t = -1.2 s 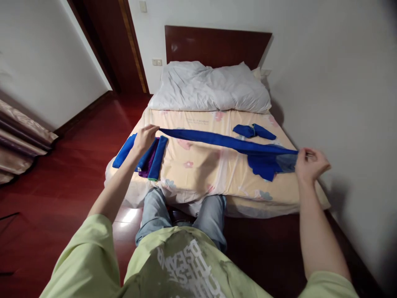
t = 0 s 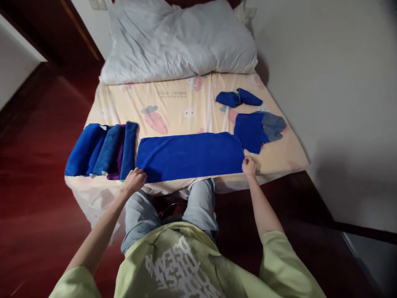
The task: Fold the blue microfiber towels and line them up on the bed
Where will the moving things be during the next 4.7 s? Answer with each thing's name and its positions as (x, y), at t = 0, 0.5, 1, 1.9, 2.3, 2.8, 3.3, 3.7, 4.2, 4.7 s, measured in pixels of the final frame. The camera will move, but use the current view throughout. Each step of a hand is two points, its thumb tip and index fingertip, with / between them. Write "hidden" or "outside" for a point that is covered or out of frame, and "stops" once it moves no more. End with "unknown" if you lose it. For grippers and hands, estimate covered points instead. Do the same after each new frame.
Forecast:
left hand: (147, 176)/(146, 179) (155, 161)/(153, 150) (149, 145)/(148, 140) (148, 132)/(146, 132) (156, 143)/(151, 137) (159, 161)/(156, 152) (154, 203)/(153, 193) (168, 216)/(170, 212) (171, 221)/(171, 217) (170, 220)/(171, 215)
right hand: (245, 160)/(244, 157) (247, 133)/(249, 131) (236, 133)/(238, 134) (240, 126)/(242, 121) (228, 136)/(229, 131) (228, 152)/(232, 145) (221, 172)/(225, 164) (198, 198)/(195, 195) (196, 197)/(194, 195) (200, 178)/(198, 176)

